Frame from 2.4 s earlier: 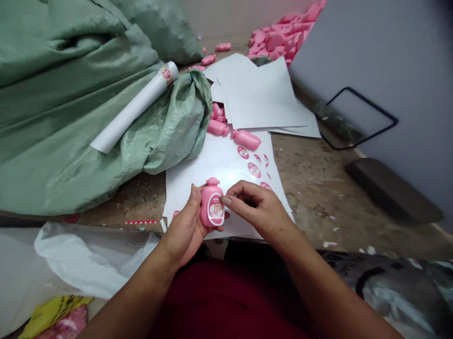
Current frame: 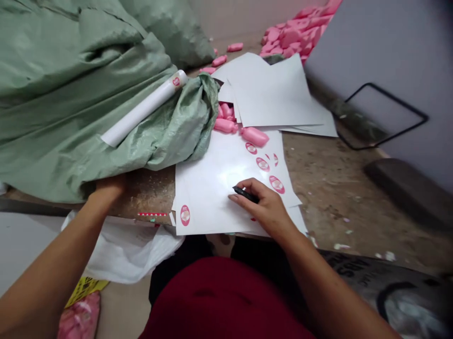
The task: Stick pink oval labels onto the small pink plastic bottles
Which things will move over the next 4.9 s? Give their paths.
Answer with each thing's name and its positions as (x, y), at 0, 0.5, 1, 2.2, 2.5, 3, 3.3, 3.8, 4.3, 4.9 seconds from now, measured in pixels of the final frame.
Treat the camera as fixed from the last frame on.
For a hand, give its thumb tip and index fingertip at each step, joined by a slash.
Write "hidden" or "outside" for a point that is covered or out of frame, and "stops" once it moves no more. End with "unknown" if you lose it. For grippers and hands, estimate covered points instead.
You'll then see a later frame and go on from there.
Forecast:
small pink plastic bottle: hidden hidden (209, 187) (247, 213) (247, 220) (243, 218) (230, 194) (227, 192) (224, 199) (226, 199)
pink oval label: (277, 185) (277, 185) (277, 185) (277, 185) (277, 185) (277, 185) (251, 209) (262, 203) (247, 213) (248, 211)
black pen-like knife: (246, 195) (314, 165) (288, 200) (272, 203) (271, 205) (272, 203) (271, 205) (295, 196) (285, 206) (281, 205)
right hand: (229, 195)/(236, 193) (297, 163)/(303, 166) (273, 200)/(273, 198) (263, 202)/(261, 201) (264, 202)/(261, 203) (262, 200)/(260, 201) (258, 201)/(261, 202) (276, 193)/(287, 204) (258, 201)/(265, 211) (255, 206)/(262, 211)

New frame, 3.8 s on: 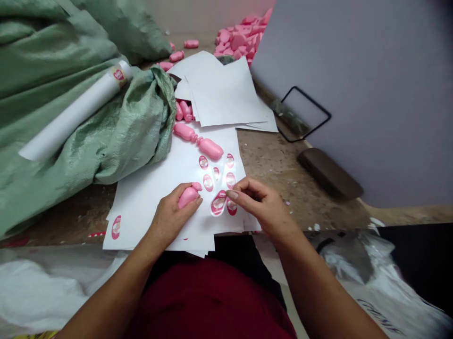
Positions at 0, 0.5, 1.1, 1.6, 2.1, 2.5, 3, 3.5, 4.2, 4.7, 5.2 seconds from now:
small pink plastic bottle: (188, 196) (181, 206) (184, 205) (182, 209) (176, 206) (177, 207) (180, 207) (190, 213) (191, 214) (193, 213) (195, 215)
pink oval label: (219, 202) (205, 216) (206, 213) (207, 212) (201, 211) (201, 213) (215, 205) (195, 219) stops
black pen-like knife: (244, 193) (235, 205) (232, 204) (234, 199) (232, 202) (228, 210) hidden hidden hidden hidden hidden
left hand: (202, 198)/(199, 192) (206, 214)/(192, 187) (207, 210)/(194, 192) (186, 188)/(189, 189) (202, 209)/(189, 192) (205, 210)/(190, 192) (197, 195)/(188, 187) (178, 185)/(197, 188) (179, 187)/(200, 191) (180, 189)/(200, 190) (183, 191)/(203, 191)
right hand: (227, 192)/(239, 200) (212, 203)/(220, 211) (209, 209)/(218, 212) (212, 201)/(218, 210) (215, 202)/(216, 195) (211, 207)/(211, 214) (221, 199)/(232, 216) (201, 212)/(206, 222) stops

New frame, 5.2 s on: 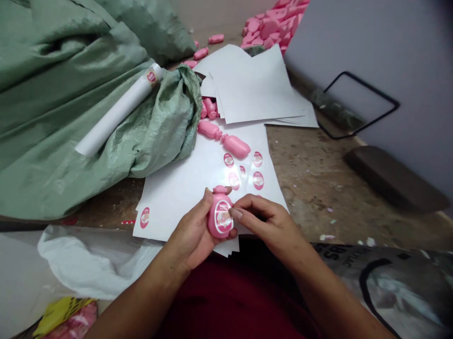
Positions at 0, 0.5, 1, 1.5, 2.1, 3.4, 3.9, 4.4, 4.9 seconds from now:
black pen-like knife: hidden hidden hidden hidden hidden hidden (253, 210) (239, 228) (249, 228)
left hand: (208, 188)/(229, 190) (207, 187)/(228, 189) (210, 187)/(227, 189) (209, 187)/(228, 189) (217, 191)/(228, 191) (218, 193)/(231, 191) (226, 196)/(226, 189) (221, 197)/(222, 191) (217, 192)/(221, 190)
right hand: (228, 211)/(231, 219) (228, 211)/(231, 219) (227, 210)/(230, 218) (226, 210)/(230, 218) (228, 209)/(231, 218) (229, 210)/(234, 218) (236, 204)/(235, 207) (233, 220)/(223, 219) (234, 223)/(225, 221)

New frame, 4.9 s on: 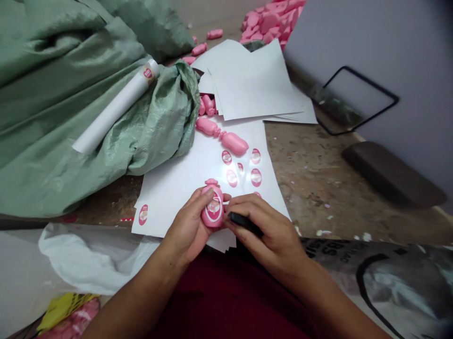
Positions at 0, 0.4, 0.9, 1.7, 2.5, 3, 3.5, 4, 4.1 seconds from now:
small pink plastic bottle: (212, 204) (216, 207) (219, 208) (217, 205) (211, 197) (221, 205) (218, 211) (88, 241) (94, 244)
pink oval label: (214, 208) (217, 207) (220, 209) (218, 205) (212, 199) (224, 209) (219, 213) hidden hidden
black pen-like knife: (245, 223) (235, 220) (245, 218) (241, 219) (251, 235) (248, 199) (253, 189) (276, 194) (279, 191)
left hand: (214, 189)/(218, 187) (213, 189)/(222, 188) (217, 188)/(226, 190) (211, 186)/(221, 186) (201, 181)/(213, 179) (239, 221)/(228, 186) (215, 191)/(229, 192) (95, 244)/(89, 223) (94, 244)/(86, 224)
right hand: (231, 219)/(221, 216) (227, 217)/(220, 220) (230, 217)/(229, 223) (228, 216)/(223, 222) (239, 228)/(226, 229) (221, 207)/(229, 187) (237, 186)/(234, 187) (268, 179)/(263, 180) (264, 179)/(260, 177)

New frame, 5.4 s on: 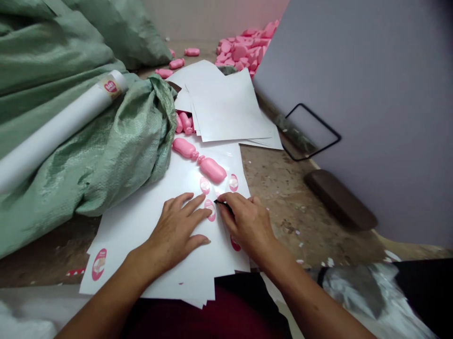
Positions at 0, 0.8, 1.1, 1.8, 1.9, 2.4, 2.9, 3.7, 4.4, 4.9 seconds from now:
small pink plastic bottle: (212, 169) (212, 169) (212, 169) (217, 165) (214, 155) (196, 237) (177, 245) (185, 250) (191, 247) (192, 247)
pink oval label: (210, 210) (210, 210) (209, 210) (256, 237) (261, 237) (241, 267) (207, 261) (230, 262) (196, 270) (197, 268)
black pen-like knife: (226, 205) (225, 202) (225, 203) hidden hidden hidden (246, 253) hidden hidden hidden
white label backing sheet: (173, 212) (175, 225) stops
left hand: (204, 238)/(211, 216) (206, 238)/(207, 205) (205, 237)/(205, 199) (225, 167)/(221, 164) (222, 166)/(224, 162) (221, 239)/(210, 217) (207, 253)/(187, 230) (187, 231)/(193, 224) (175, 223)/(194, 220) (175, 224)/(196, 220)
right hand: (221, 202)/(217, 202) (221, 201)/(217, 201) (213, 201)/(221, 206) (267, 218)/(261, 224) (271, 220)/(266, 226) (245, 243)/(253, 250) (231, 248)/(225, 244) (236, 248)/(239, 249) (204, 258)/(208, 258) (205, 255)/(208, 256)

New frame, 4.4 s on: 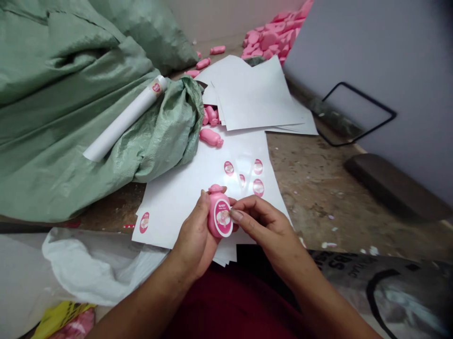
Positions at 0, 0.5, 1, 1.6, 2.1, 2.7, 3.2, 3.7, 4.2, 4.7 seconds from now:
small pink plastic bottle: (218, 210) (219, 210) (220, 213) (221, 212) (220, 214) (221, 213) (201, 225) hidden hidden hidden
pink oval label: (223, 218) (224, 219) (224, 219) (225, 219) (222, 219) (222, 217) (200, 230) hidden hidden hidden
small pink plastic bottle: (210, 137) (210, 137) (210, 137) (210, 137) (210, 137) (210, 137) (210, 137) (210, 137) (215, 138) (224, 181)
black pen-like knife: hidden hidden hidden hidden (246, 216) (255, 214) (252, 203) (262, 199) (261, 196) (247, 161)
left hand: (206, 186)/(221, 190) (205, 189)/(222, 190) (209, 193)/(223, 191) (212, 194)/(223, 192) (229, 205)/(225, 195) (241, 238)/(226, 192) (204, 216)/(209, 204) (116, 233)/(117, 223) (218, 137)/(224, 133) (219, 185)/(232, 179)
right hand: (230, 211)/(233, 216) (231, 211)/(233, 217) (231, 213)/(233, 217) (232, 213)/(234, 217) (231, 215)/(229, 216) (232, 217)/(236, 203) (233, 204)/(243, 206) (240, 196)/(246, 197) (256, 190)/(249, 197) (242, 160)/(238, 161)

